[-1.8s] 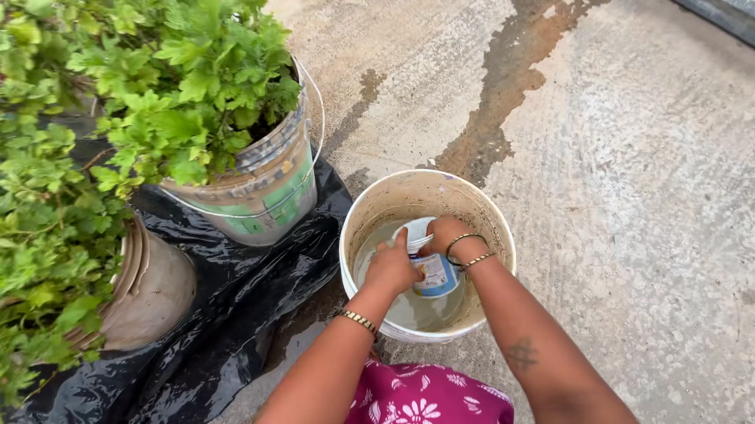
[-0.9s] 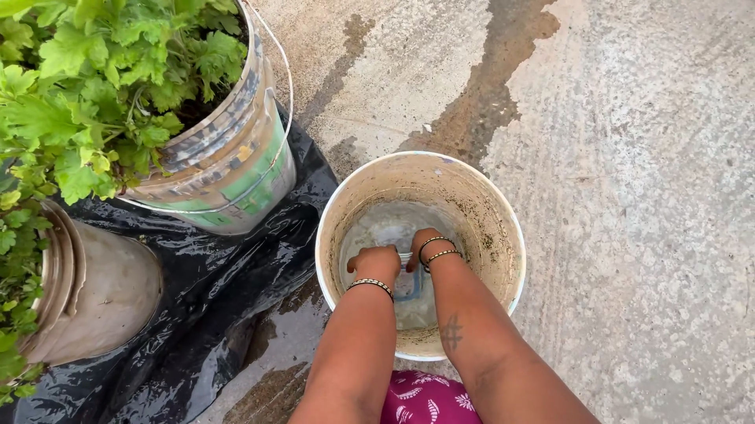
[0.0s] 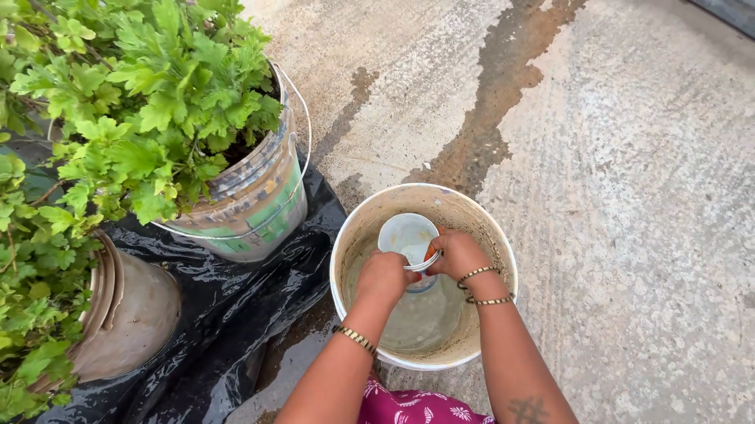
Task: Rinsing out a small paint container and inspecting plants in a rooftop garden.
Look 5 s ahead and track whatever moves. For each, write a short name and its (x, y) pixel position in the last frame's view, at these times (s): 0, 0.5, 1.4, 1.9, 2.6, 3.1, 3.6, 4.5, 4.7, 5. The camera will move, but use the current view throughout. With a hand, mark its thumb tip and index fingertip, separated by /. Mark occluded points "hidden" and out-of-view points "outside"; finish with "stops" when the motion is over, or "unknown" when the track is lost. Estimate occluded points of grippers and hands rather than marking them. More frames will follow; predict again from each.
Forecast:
small blue and white paint container: (409, 250) (368, 232) outside outside outside outside outside outside outside outside
left hand: (418, 281)/(407, 268) (375, 271)/(352, 252) outside outside outside outside outside outside outside outside
right hand: (429, 276)/(429, 258) (391, 274)/(389, 189) outside outside outside outside outside outside outside outside

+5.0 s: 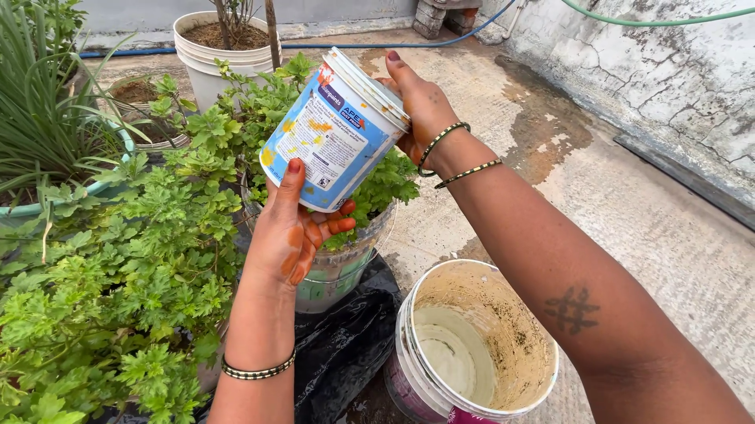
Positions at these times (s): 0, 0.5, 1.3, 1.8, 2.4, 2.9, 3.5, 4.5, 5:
small blue and white paint container: (334, 133) (356, 138) (356, 134) (309, 127) (262, 129) (239, 132) (258, 132) (318, 132) (326, 134)
left hand: (293, 165)/(304, 153) (318, 166)/(328, 157) (319, 161)/(321, 154) (260, 154)/(270, 148) (203, 157)/(217, 150) (179, 159)/(186, 153) (197, 156)/(211, 151) (271, 153)/(261, 148) (280, 156)/(259, 146)
right hand: (394, 51)/(368, 87) (419, 62)/(392, 93) (421, 60)/(393, 91) (374, 56)/(355, 88) (327, 55)/(308, 90) (305, 58)/(285, 95) (323, 60)/(304, 97) (383, 65)/(362, 99) (391, 68)/(369, 97)

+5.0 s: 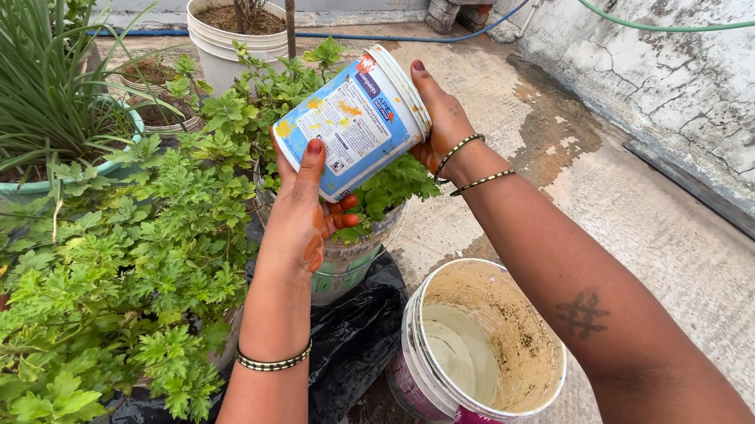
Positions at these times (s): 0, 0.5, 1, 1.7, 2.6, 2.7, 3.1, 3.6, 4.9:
small blue and white paint container: (352, 125) (333, 118) (309, 116) (297, 118) (315, 114) (316, 114) (329, 107) (346, 110) (261, 101)
left hand: (313, 144)/(286, 134) (290, 139)/(274, 131) (260, 135)/(235, 128) (230, 131)/(226, 122) (256, 132)/(244, 120) (258, 130)/(241, 119) (269, 132)/(255, 117) (289, 132)/(259, 118) (187, 123)/(170, 113)
right hand: (420, 63)/(393, 91) (403, 50)/(376, 82) (377, 48)/(349, 80) (363, 55)/(342, 90) (385, 59)/(363, 79) (385, 61)/(365, 79) (399, 42)/(378, 69) (415, 50)/(394, 78) (331, 42)/(315, 65)

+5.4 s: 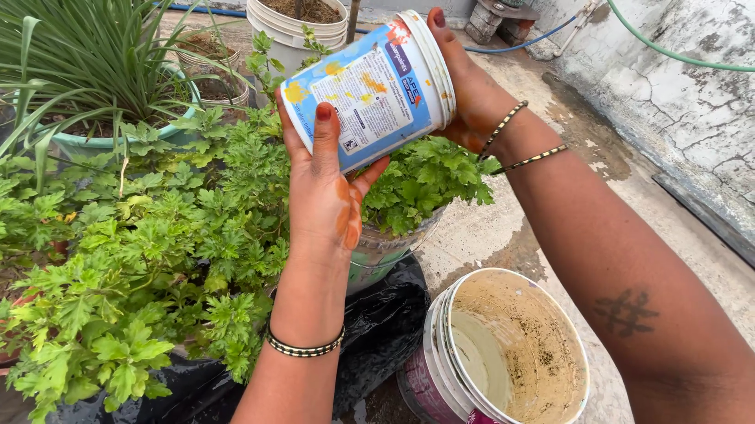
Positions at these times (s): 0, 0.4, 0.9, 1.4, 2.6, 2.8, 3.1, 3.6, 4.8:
small blue and white paint container: (368, 93) (378, 104) (391, 108) (402, 108) (308, 91) (309, 91) (340, 94) (403, 93) (369, 92)
left hand: (317, 111)/(283, 91) (320, 119)/(316, 103) (338, 122)/(320, 107) (357, 126)/(317, 108) (251, 109)/(211, 93) (253, 111)/(218, 97) (300, 112)/(249, 100) (377, 133)/(309, 89) (340, 126)/(274, 83)
right hand: (442, 12)/(378, 50) (443, 46)/(420, 80) (460, 52)/(436, 98) (486, 51)/(435, 87) (388, 25)/(329, 49) (383, 26)/(331, 43) (421, 25)/(356, 58) (499, 42)/(421, 69) (459, 19)/(386, 59)

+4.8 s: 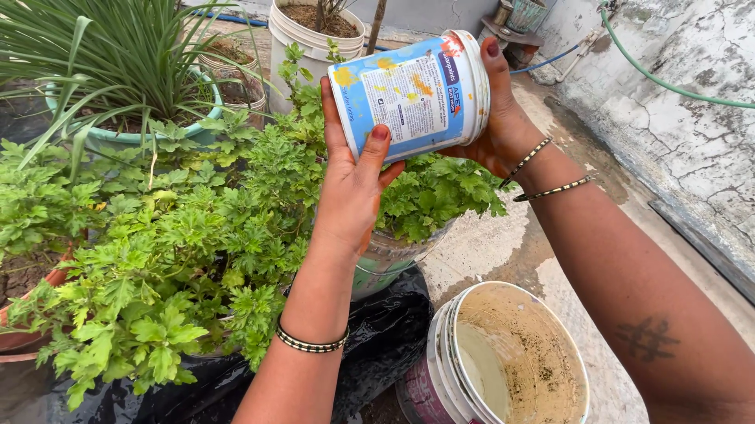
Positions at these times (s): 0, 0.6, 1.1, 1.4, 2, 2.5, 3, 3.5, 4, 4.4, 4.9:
small blue and white paint container: (408, 98) (413, 98) (421, 103) (418, 105) (427, 109) (429, 109) (429, 122) (429, 136) (421, 154) (427, 158) (434, 158)
left hand: (382, 126)/(320, 84) (385, 126)/(326, 88) (394, 131)/(336, 96) (390, 133)/(338, 102) (399, 131)/(345, 98) (402, 132)/(348, 96) (391, 139)/(354, 114) (396, 158)/(407, 142) (375, 149)/(392, 136) (393, 145)/(400, 143) (399, 138)/(402, 141)
right hand: (501, 37)/(420, 69) (506, 43)/(427, 78) (510, 49)/(434, 85) (507, 55)/(441, 97) (514, 57)/(462, 97) (521, 59)/(456, 97) (521, 77)/(444, 127) (487, 123)/(479, 100) (436, 187)/(471, 150) (423, 190)/(467, 157) (442, 185)/(471, 163)

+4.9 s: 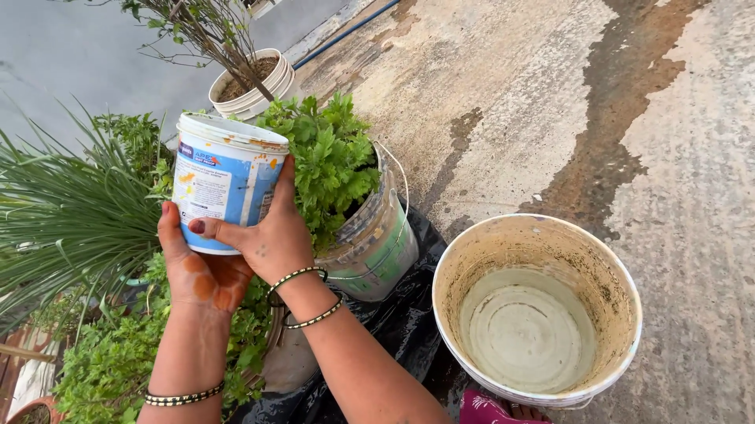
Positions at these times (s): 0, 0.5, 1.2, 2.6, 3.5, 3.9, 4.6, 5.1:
right hand: (197, 228)/(290, 151) (196, 216)/(276, 152) (199, 213)/(272, 152) stops

